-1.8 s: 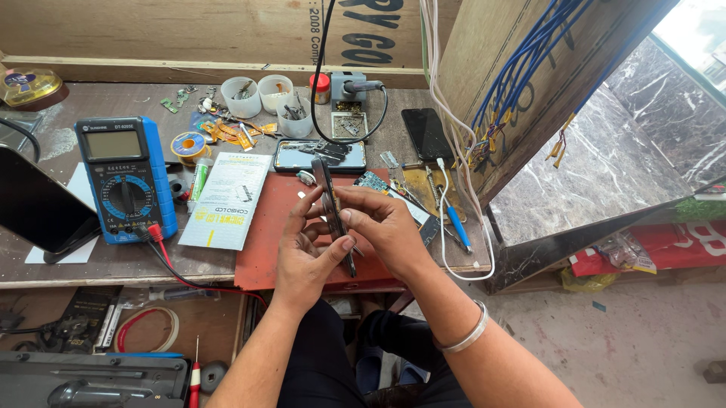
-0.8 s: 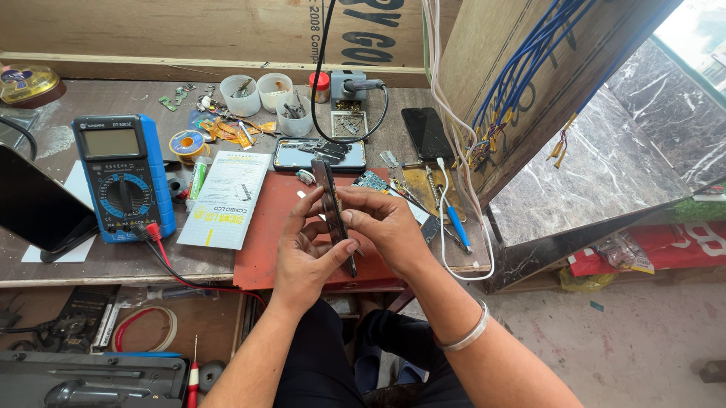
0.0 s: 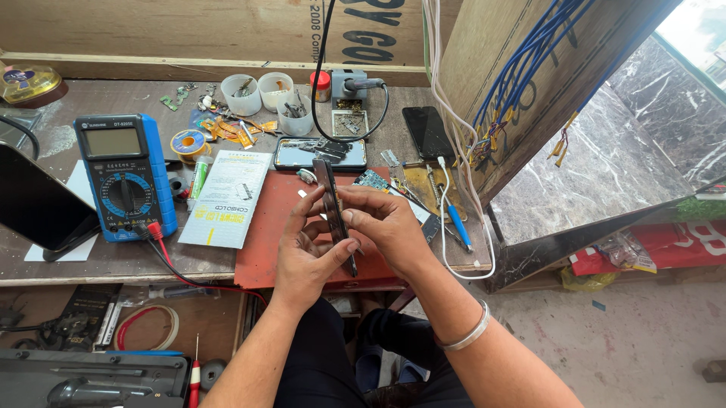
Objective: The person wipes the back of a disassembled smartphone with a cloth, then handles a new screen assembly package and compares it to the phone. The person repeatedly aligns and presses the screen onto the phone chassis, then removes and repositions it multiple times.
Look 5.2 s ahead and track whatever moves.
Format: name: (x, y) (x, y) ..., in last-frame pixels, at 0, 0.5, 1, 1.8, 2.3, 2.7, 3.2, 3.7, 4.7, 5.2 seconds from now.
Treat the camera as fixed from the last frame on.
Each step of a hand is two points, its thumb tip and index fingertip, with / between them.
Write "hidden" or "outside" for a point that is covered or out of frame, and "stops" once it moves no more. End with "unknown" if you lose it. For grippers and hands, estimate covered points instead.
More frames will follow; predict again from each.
opened smartphone with black Vivo-labelled screen: (335, 215) (335, 214) (335, 215) (335, 215) (335, 215) (335, 215) (334, 215) (337, 215) (349, 214) (352, 217)
left hand: (354, 244)/(325, 188) (354, 243)/(325, 187) (355, 243)/(325, 187) (354, 242)/(324, 186) (355, 243)/(324, 186) (355, 243)/(324, 186) (355, 242)/(325, 186) (358, 242)/(328, 188) (333, 227)/(319, 191) (334, 230)/(324, 195)
right hand: (347, 217)/(335, 197) (348, 216)/(336, 194) (349, 216)/(335, 194) (349, 215)/(337, 195) (348, 214)/(336, 195) (348, 214)/(336, 194) (348, 214)/(336, 195) (352, 216)/(346, 195) (362, 225)/(366, 209) (364, 231)/(369, 214)

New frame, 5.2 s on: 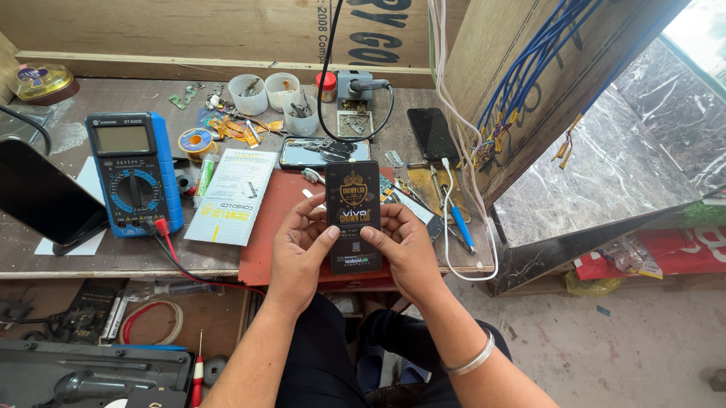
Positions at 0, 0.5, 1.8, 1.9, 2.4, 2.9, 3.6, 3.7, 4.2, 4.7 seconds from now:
opened smartphone with black Vivo-labelled screen: (354, 216) (353, 220) (319, 222) (318, 222) (317, 223) (319, 223) (302, 210) stops
left hand: (336, 230)/(327, 195) (334, 231)/(328, 198) (288, 199)/(300, 191) (288, 199)/(298, 193) (288, 199)/(298, 195) (291, 199)/(301, 194) (281, 191)/(323, 190) stops
right hand: (365, 231)/(371, 214) (364, 234)/(372, 218) (338, 269)/(352, 229) (337, 266)/(353, 230) (338, 265)/(347, 243) (339, 262)/(345, 237) (297, 227)/(310, 198) stops

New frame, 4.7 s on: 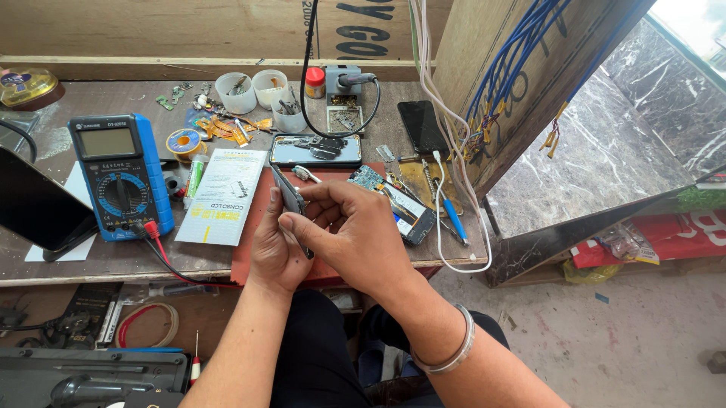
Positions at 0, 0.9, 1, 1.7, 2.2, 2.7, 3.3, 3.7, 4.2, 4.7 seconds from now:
opened smartphone with black Vivo-labelled screen: (292, 207) (324, 221) (327, 221) (334, 203) (331, 206) (332, 204) (335, 217) stops
left hand: (271, 189)/(314, 184) (294, 196)/(312, 189) (298, 196)/(311, 188) (325, 207)/(323, 188) (324, 206)/(326, 192) (324, 206)/(326, 189) (327, 218)/(329, 202) (327, 216)/(328, 200) (327, 219)/(327, 202) (330, 215)/(331, 197)
right hand: (286, 221)/(297, 193) (333, 243)/(345, 209) (337, 241)/(346, 212) (352, 227)/(357, 207) (355, 221)/(356, 206) (352, 224)/(353, 211) (353, 234)/(354, 219) (352, 231)/(355, 217) (349, 232)/(349, 219) (350, 227)/(350, 201)

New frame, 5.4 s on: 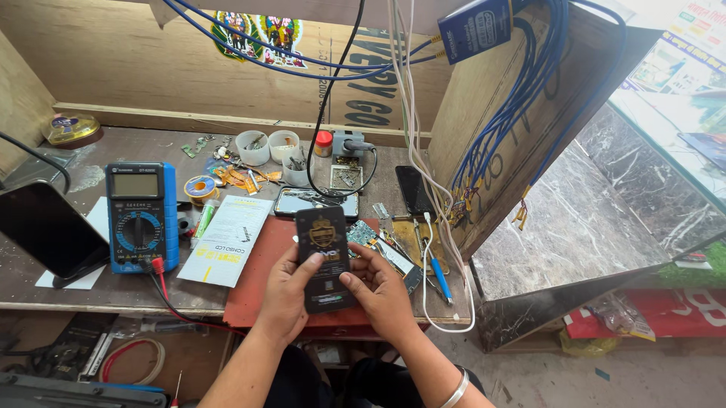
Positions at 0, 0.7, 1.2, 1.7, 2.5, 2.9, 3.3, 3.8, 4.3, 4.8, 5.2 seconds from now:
opened smartphone with black Vivo-labelled screen: (326, 258) (295, 250) (301, 253) (306, 261) (312, 260) (315, 262) (314, 262) (315, 259) (317, 261) (315, 260) (308, 258)
left hand: (317, 256)/(325, 244) (283, 248)/(292, 235) (290, 250)/(299, 237) (295, 256)/(304, 243) (305, 255)/(319, 239) (308, 254)/(317, 239) (307, 257)/(316, 240) (308, 257)/(312, 240) (310, 257)/(313, 242) (308, 256)/(314, 240) (292, 251)/(307, 244)
right hand: (347, 277)/(350, 247) (338, 300)/(338, 277) (342, 287)/(343, 272) (345, 298)/(347, 282) (351, 291)/(350, 275) (353, 293)/(349, 277) (351, 292)/(345, 277) stops

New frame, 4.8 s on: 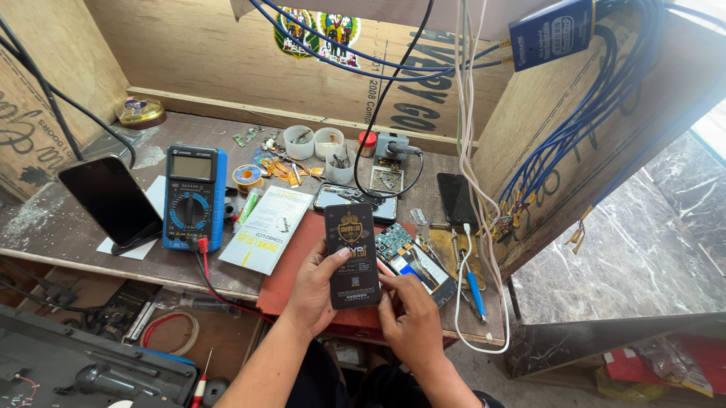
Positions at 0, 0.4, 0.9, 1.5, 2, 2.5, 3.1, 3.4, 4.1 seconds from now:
opened smartphone with black Vivo-labelled screen: (352, 256) (345, 253) (354, 253) (352, 253) (341, 252) stops
left hand: (346, 251)/(353, 236) (331, 245)/(346, 239) (345, 248)/(359, 243) (341, 243)/(353, 232) (312, 238)/(358, 233) stops
right hand: (383, 294)/(380, 276) (383, 292)/(378, 272) (366, 295)/(374, 268) (352, 300)/(363, 270) (354, 299)/(362, 271) (386, 284)/(386, 283) (386, 286)/(383, 286) (392, 281)/(386, 296) (377, 290)/(380, 275)

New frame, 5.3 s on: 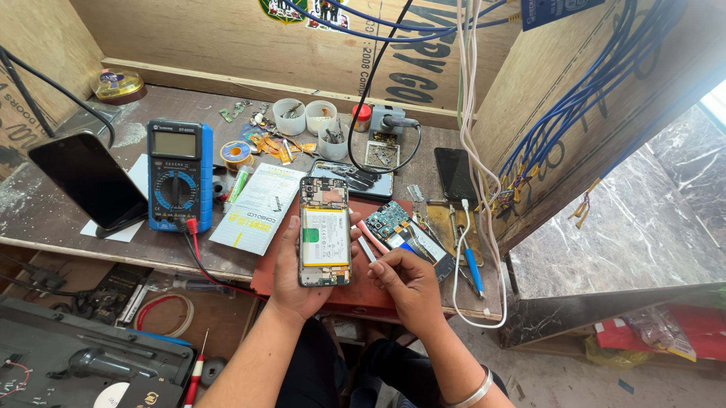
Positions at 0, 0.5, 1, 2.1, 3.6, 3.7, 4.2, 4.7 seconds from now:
opened smartphone with black Vivo-labelled screen: (324, 231) (325, 231) (325, 231) (324, 231) (338, 225) (342, 224) (346, 226) (366, 222)
white and yellow LCD package: (259, 209) (259, 209) (259, 209) (259, 209) (259, 209) (259, 209) (259, 211) (300, 224)
left hand: (290, 216)/(342, 208) (292, 216)/(341, 207) (291, 215)/(344, 208) (291, 216)/(341, 208) (304, 232)/(296, 204) (286, 233)/(279, 210) (262, 244)/(251, 228) (297, 268)/(293, 257)
right hand: (376, 266)/(374, 271) (376, 265)/(373, 271) (376, 266)/(373, 270) (376, 266)/(374, 272) (358, 252)/(347, 227) (359, 252)/(350, 227) (363, 251)/(356, 228) (384, 248)/(374, 226)

